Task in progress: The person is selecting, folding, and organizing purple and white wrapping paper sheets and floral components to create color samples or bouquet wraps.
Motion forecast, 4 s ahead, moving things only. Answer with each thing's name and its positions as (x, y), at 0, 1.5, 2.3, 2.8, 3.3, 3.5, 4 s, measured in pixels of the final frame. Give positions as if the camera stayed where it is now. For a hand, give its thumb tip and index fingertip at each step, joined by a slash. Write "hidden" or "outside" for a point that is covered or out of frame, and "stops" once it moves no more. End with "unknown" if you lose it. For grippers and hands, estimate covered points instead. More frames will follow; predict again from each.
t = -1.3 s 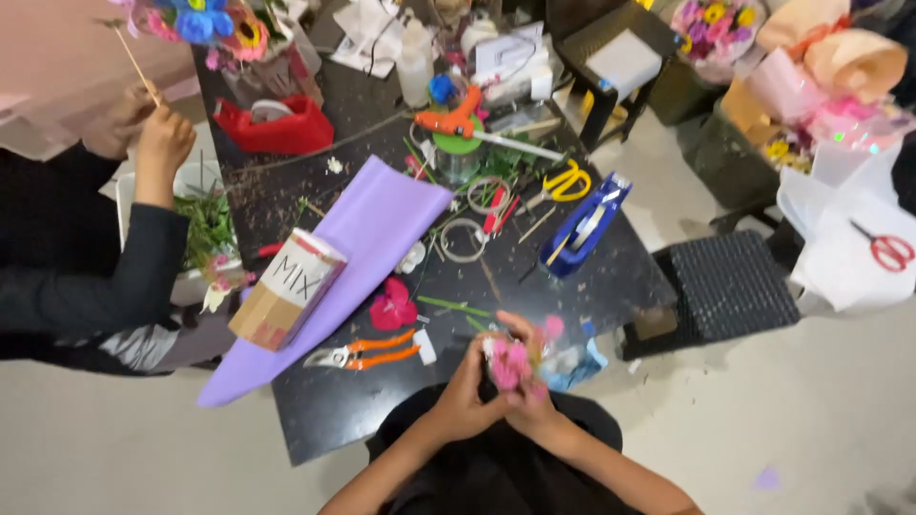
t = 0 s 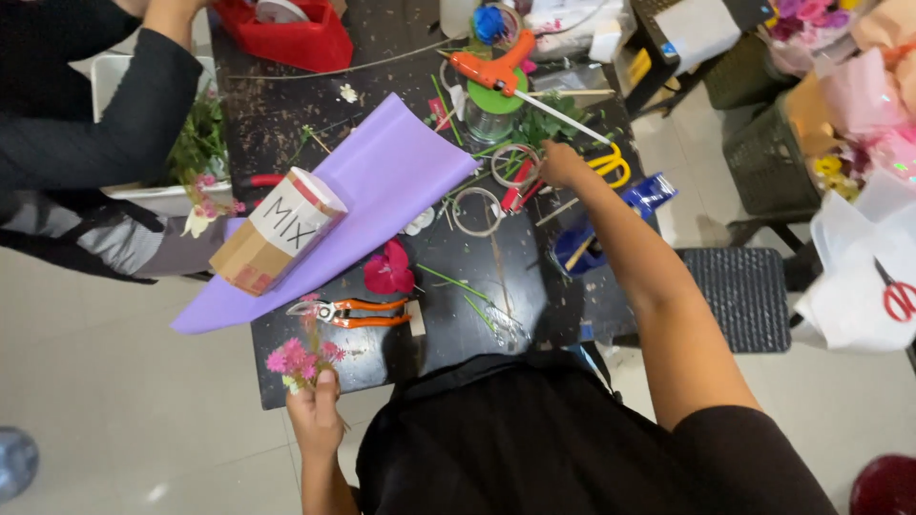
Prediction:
small bunch of pink flowers: (302, 363) (358, 287) (377, 275) (375, 282) (324, 303) (377, 296) (357, 325)
green leafy sprig: (555, 123) (555, 123) (554, 91) (555, 127) (497, 196) (417, 301) hidden
left hand: (324, 373)/(330, 402) (372, 308)/(376, 327) (389, 297)/(390, 310) (385, 301)/(390, 314) (398, 317)/(355, 290) (455, 337)/(385, 282) (374, 330)/(419, 346)
right hand: (539, 162)/(543, 141) (552, 110)/(563, 109) (543, 109)/(567, 90) (550, 127)/(567, 123) (485, 206)/(493, 189) (406, 316)/(399, 281) (407, 362)/(375, 313)

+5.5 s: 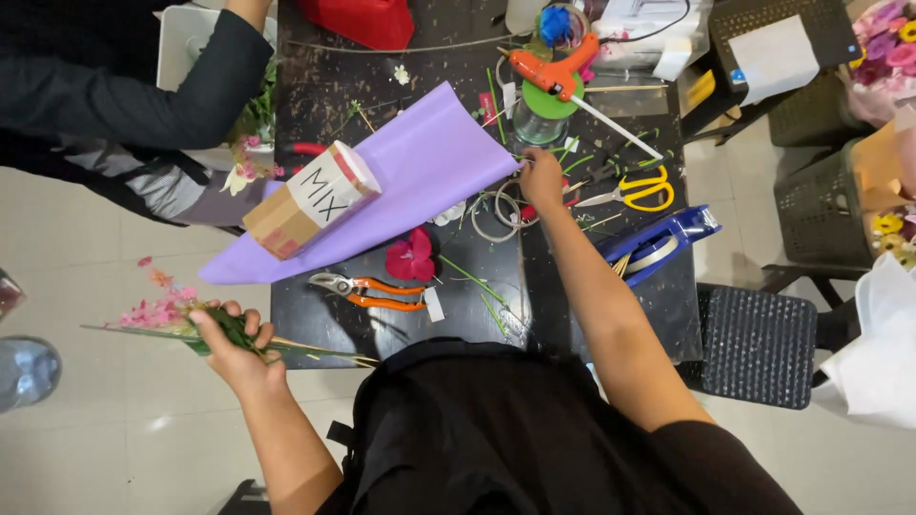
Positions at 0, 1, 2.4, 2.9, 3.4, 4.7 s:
small bunch of pink flowers: (193, 325) (193, 306) (377, 311) (350, 324) (357, 308) outside
left hand: (193, 311)/(214, 306) (202, 296)/(218, 289) (417, 326)/(410, 304) (373, 328)/(391, 318) (376, 302)/(385, 307) outside
right hand: (525, 161)/(524, 153) (557, 219)/(554, 218) (415, 341)/(401, 334) (385, 354)/(388, 349) (426, 364)/(410, 347) (498, 299)/(504, 273)

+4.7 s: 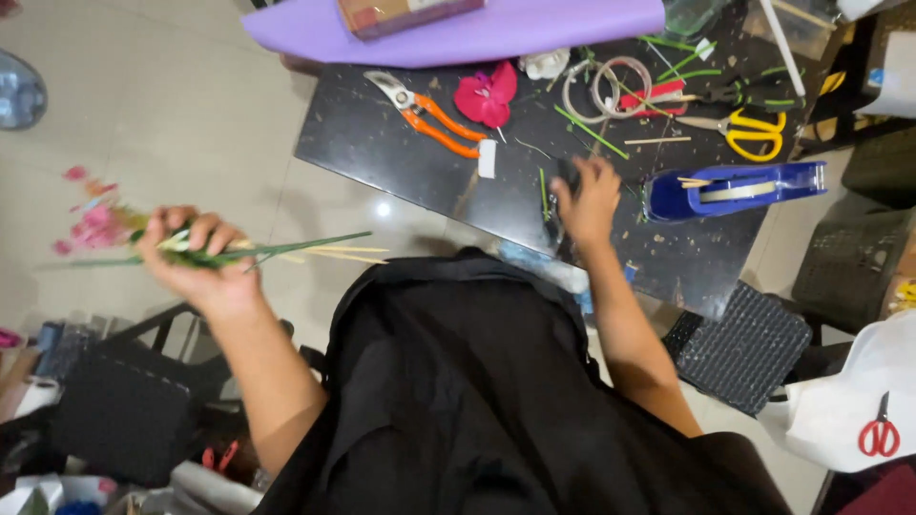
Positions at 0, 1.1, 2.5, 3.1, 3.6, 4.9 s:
small bunch of pink flowers: (150, 237) outside outside outside outside outside
left hand: (155, 219)/(163, 222) outside outside outside outside outside
right hand: (556, 182)/(574, 159) (150, 236)/(141, 240) outside outside outside unknown

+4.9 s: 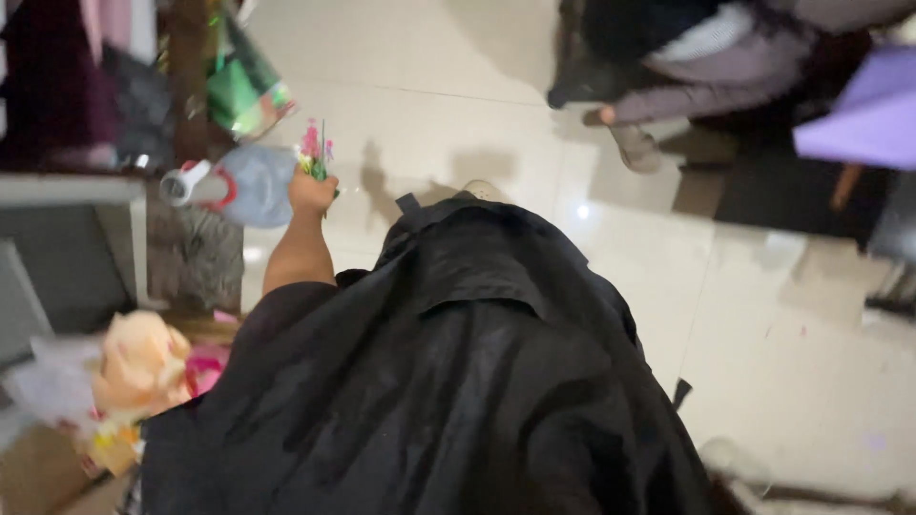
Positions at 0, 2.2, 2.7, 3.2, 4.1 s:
left hand: (332, 176)/(310, 165) outside outside outside outside

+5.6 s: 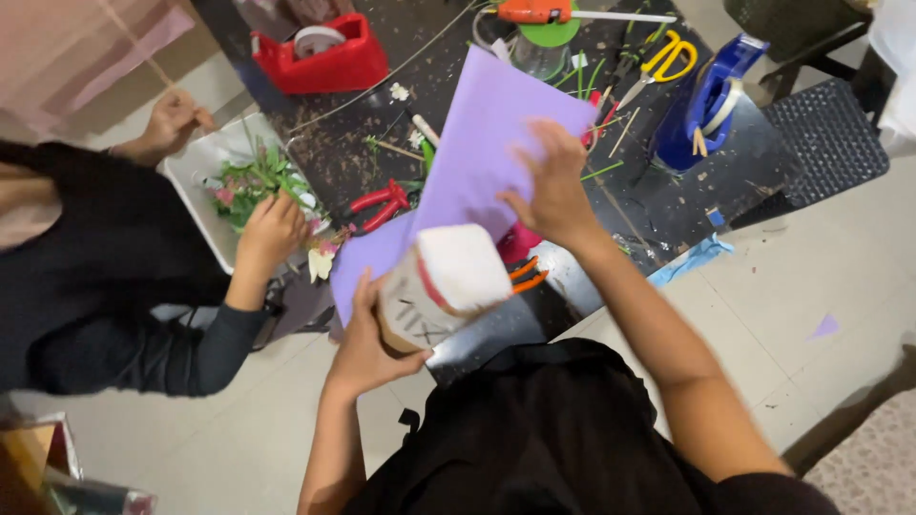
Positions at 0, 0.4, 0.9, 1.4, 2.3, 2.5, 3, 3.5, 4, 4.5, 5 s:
cardboard-wrapped block labeled MIX: (437, 289) (436, 326) (347, 316) (370, 216) (520, 229) (573, 228) (573, 228) hidden hidden hidden hidden
purple wrapping paper sheet: (472, 172) (503, 198) (496, 224) (520, 285) (854, 469) outside outside outside outside outside outside
left hand: (427, 358)/(363, 266) (422, 405)/(363, 312) (375, 381)/(266, 323) (391, 281)/(315, 202) (634, 285)/(619, 228) (799, 465)/(826, 403) (849, 394)/(866, 396) outside outside outside outside
right hand: (501, 190)/(520, 142) (484, 246)/(461, 243) (467, 248)/(455, 238) (576, 322)/(579, 314) outside outside outside outside outside outside outside

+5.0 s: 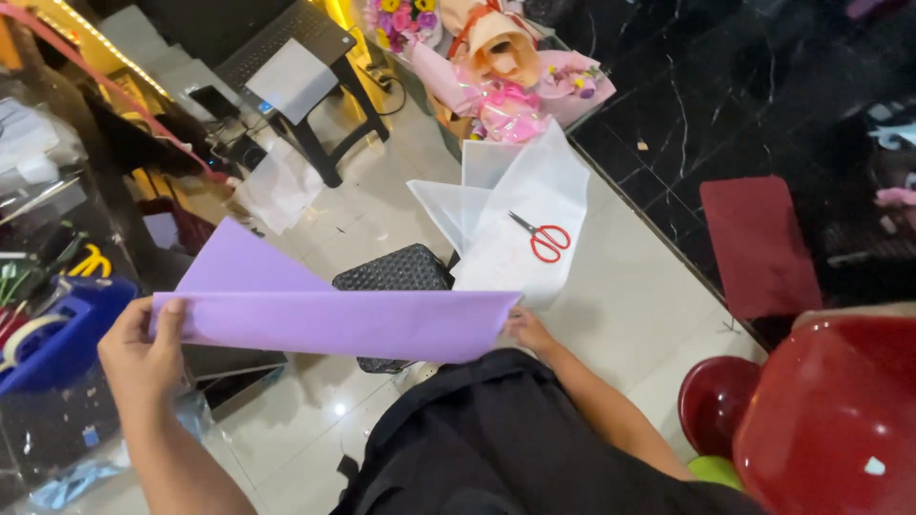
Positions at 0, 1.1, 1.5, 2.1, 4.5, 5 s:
purple wrapping paper sheet: (315, 312) (355, 339) (366, 357) (336, 308) (389, 312) (374, 354)
left hand: (176, 301)/(178, 305) (400, 408)/(392, 364) (405, 438)/(399, 395) (286, 439)/(282, 438) (431, 411)/(413, 405) (398, 473)/(382, 457)
right hand: (508, 330)/(505, 312) (379, 277)/(388, 293) (428, 311)/(421, 302) (335, 220)/(316, 214) unknown

